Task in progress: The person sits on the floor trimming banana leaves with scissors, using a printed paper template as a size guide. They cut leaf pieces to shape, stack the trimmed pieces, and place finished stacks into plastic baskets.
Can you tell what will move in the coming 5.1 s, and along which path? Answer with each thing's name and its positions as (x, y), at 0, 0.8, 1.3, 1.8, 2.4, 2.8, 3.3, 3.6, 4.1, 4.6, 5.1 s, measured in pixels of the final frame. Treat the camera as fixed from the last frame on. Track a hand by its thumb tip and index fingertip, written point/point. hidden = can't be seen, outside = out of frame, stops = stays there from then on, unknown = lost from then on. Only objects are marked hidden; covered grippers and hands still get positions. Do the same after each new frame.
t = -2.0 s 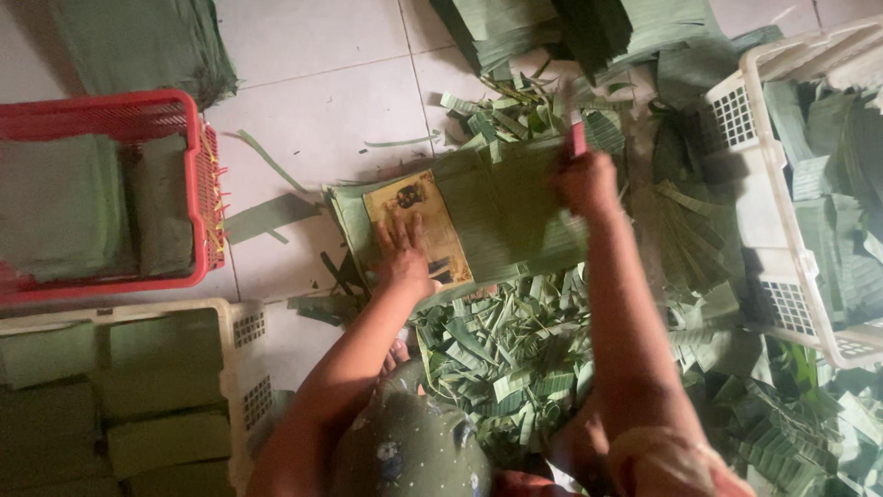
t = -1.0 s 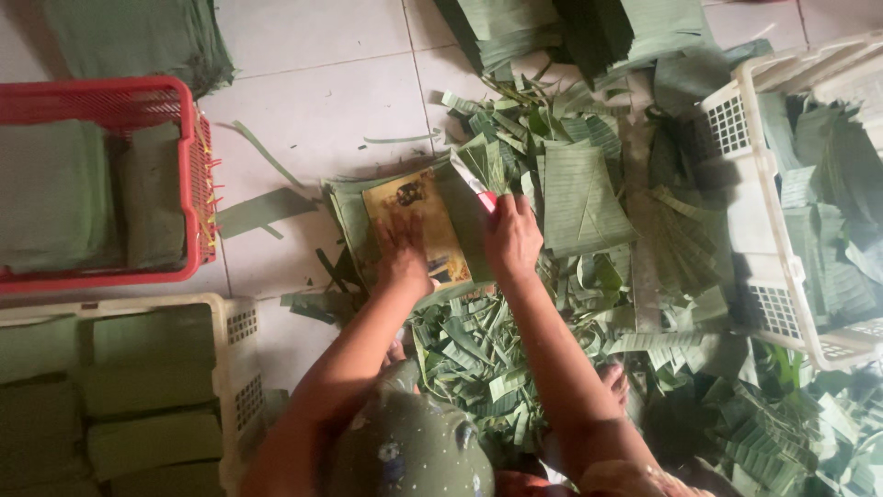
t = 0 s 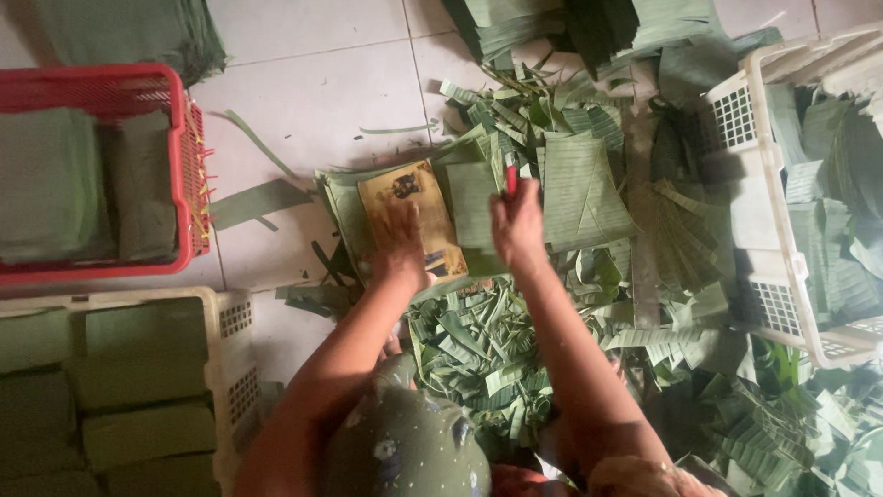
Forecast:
red-handled knife: (510, 174) (443, 188) (465, 261) (482, 311) (446, 198) (438, 182) (461, 258) (480, 306) (445, 247) (442, 191) (444, 200)
right hand: (495, 196)/(512, 188) (444, 205)/(455, 198) (464, 280)/(478, 276) (480, 333)/(491, 327) (445, 219)/(456, 212) (427, 198)/(449, 191) (464, 273)/(476, 269) (476, 324)/(488, 318) (444, 271)/(452, 265) (447, 214)/(455, 209) (436, 218)/(455, 211)

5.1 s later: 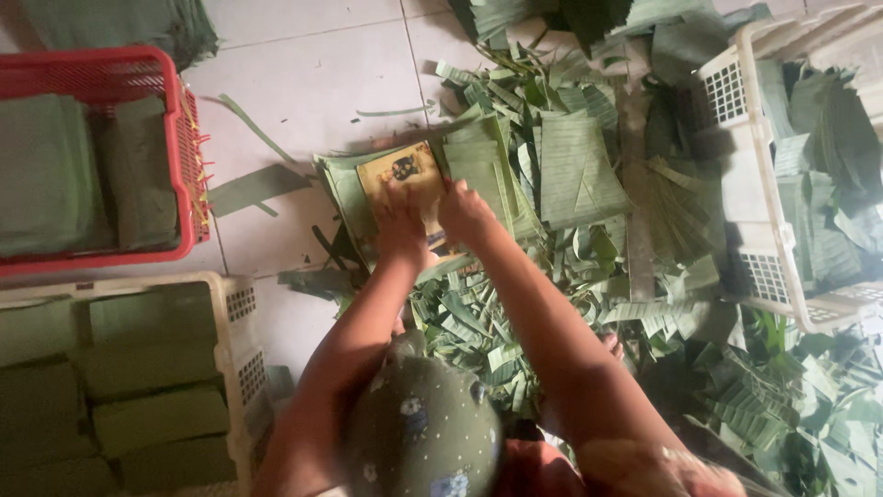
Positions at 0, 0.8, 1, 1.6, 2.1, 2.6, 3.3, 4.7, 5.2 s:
red-handled knife: (447, 182) (465, 271) (450, 214) (441, 166) (488, 295) (489, 325) stops
bunch of narrow banana leaf pieces: (490, 179) (490, 179) (490, 179) (490, 179) (490, 179) (490, 179) (498, 171) (636, 97) (636, 106)
left hand: (428, 256)/(411, 190) (427, 258)/(408, 187) (421, 251)/(411, 187) (428, 255)/(413, 188) (431, 258)/(410, 184) (432, 259)/(409, 185) (433, 256)/(410, 183) (438, 253)/(413, 180) (413, 217)/(410, 178)
right hand: (440, 200)/(457, 193) (468, 295)/(476, 286) (448, 235)/(454, 231) (426, 179)/(447, 171) (485, 313)/(498, 306) (499, 173)/(531, 160) (480, 167)/(487, 142) (632, 94)/(628, 93) (641, 64)/(678, 29)

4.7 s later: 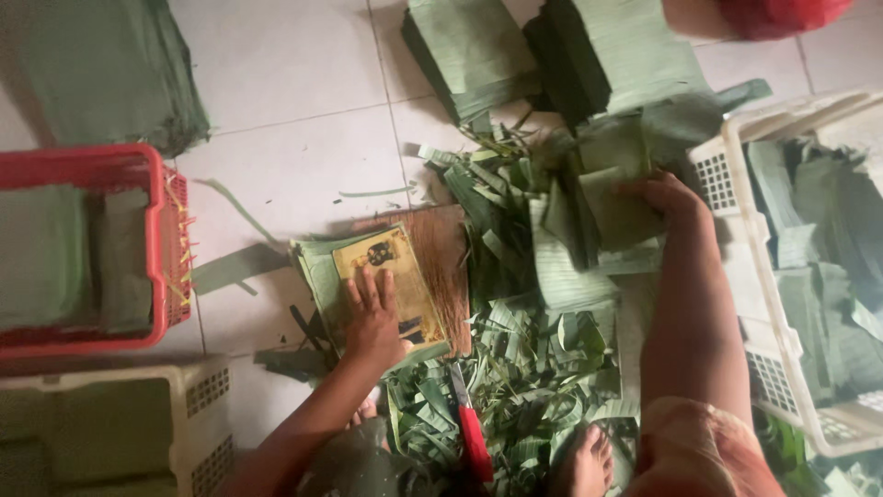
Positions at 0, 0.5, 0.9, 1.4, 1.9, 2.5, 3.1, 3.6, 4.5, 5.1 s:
yellow printed template: (389, 293) (390, 290) (387, 294) (390, 292) (386, 307) (386, 300) (362, 313) (387, 302) (384, 301) (379, 302)
stack of wide banana leaf sheets: (374, 298) (374, 298) (376, 297) (378, 296) (371, 310) (401, 290) (366, 300) stops
left hand: (410, 345)/(385, 271) (389, 303)/(385, 264) (394, 307)/(380, 272) (404, 319)/(391, 275) (410, 342)/(413, 298) (357, 316)/(368, 312) (347, 332)/(346, 327) (346, 326)/(326, 319) (334, 320)/(308, 305) (390, 359)/(388, 287)
right hand: (614, 186)/(613, 180) (623, 154)/(659, 123) (335, 227)/(345, 223) (313, 252)/(334, 238) (344, 291)/(335, 283) (423, 323)/(422, 313) (381, 324)/(402, 304) (395, 309)/(424, 290) (391, 305)/(422, 287) (443, 398)/(485, 388)

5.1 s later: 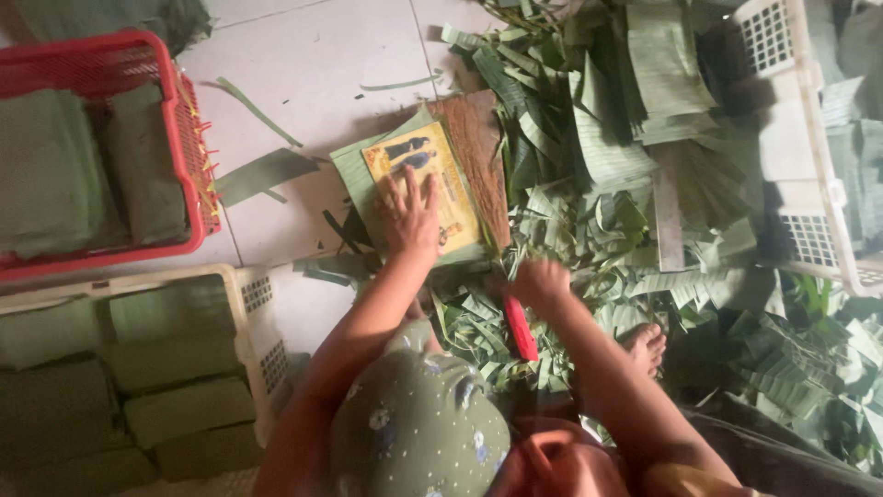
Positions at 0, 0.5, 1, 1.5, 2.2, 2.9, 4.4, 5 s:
red-handled knife: (515, 312) (521, 224) (464, 151) (459, 146) (484, 221) (517, 247) (487, 175) (477, 193)
left hand: (435, 251)/(430, 176) (436, 241)/(418, 171) (424, 220)/(422, 171) (429, 215)/(425, 164) (432, 243)/(419, 173) (445, 243)/(419, 171) (431, 236)/(419, 168) (433, 227)/(419, 160)
right hand: (489, 285)/(528, 275) (505, 237)/(517, 221) (450, 171)/(458, 158) (452, 161)/(468, 159) (481, 239)/(486, 229) (512, 257)/(520, 252) (483, 197)/(493, 187) (470, 216)/(471, 185)

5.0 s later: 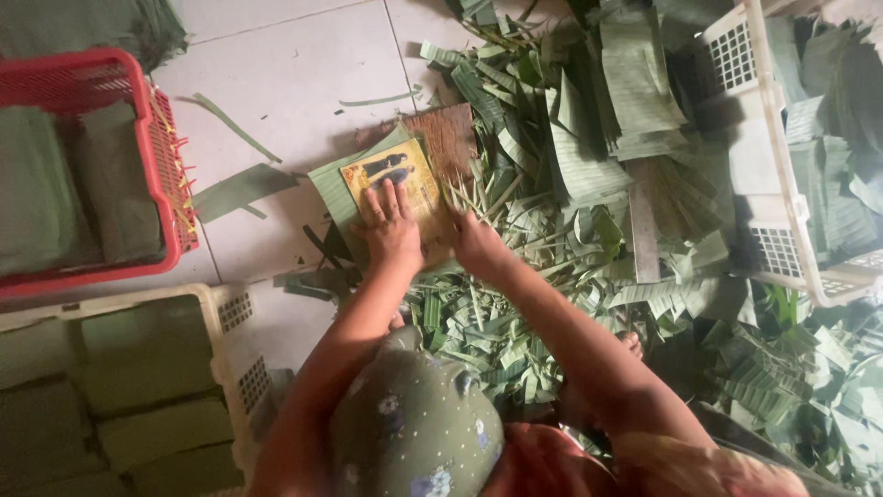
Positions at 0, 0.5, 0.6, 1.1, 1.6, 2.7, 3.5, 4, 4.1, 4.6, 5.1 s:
red-handled knife: (454, 210) (479, 234) (454, 184) (469, 251) (472, 243) (521, 261) stops
stack of wide banana leaf sheets: (386, 206) (386, 206) (386, 206) (386, 206) (386, 206) (386, 206) (386, 208) (199, 106) (242, 66) outside outside
left hand: (413, 242)/(397, 177) (418, 260)/(398, 185) (414, 256)/(399, 190) (416, 253)/(398, 183) (424, 259)/(396, 183) (408, 248)/(395, 205) (376, 216)/(340, 214) (171, 142)/(143, 136) (193, 98)/(175, 87) outside outside
right hand: (448, 232)/(450, 201) (478, 255)/(485, 243) (453, 201)/(461, 189) (470, 270)/(479, 258) (477, 261)/(483, 253) (465, 250)/(476, 217) (409, 243)/(430, 197) (461, 157)/(457, 118) (475, 84)/(487, 47) (482, 58)/(495, 23) (481, 61)/(496, 23)

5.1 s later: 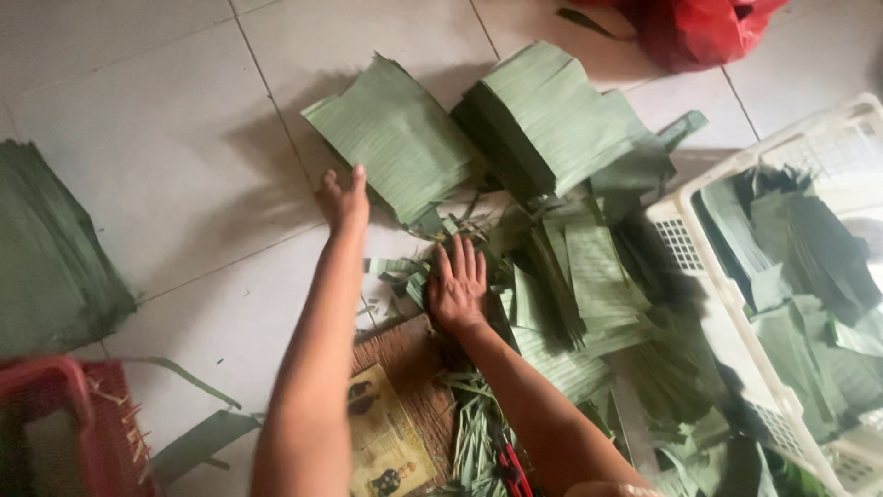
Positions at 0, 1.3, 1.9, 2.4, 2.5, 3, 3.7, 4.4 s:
yellow printed template: (378, 436) (247, 403) (239, 381) stops
bunch of narrow banana leaf pieces: (599, 276) (599, 276) (582, 271) (563, 256) (562, 255) (558, 250) (499, 404) outside
left hand: (362, 156)/(326, 159) (351, 405)/(328, 354) (571, 272)/(535, 281) (543, 293)/(525, 277) (544, 285)/(523, 274) (542, 267)/(526, 275) (505, 381)/(534, 357) (435, 467)/(458, 436)
right hand: (432, 277)/(440, 242) outside/(782, 451) (608, 294)/(652, 259) (576, 306)/(618, 263) (580, 298)/(611, 266) (579, 300)/(605, 274) outside/(564, 439) outside

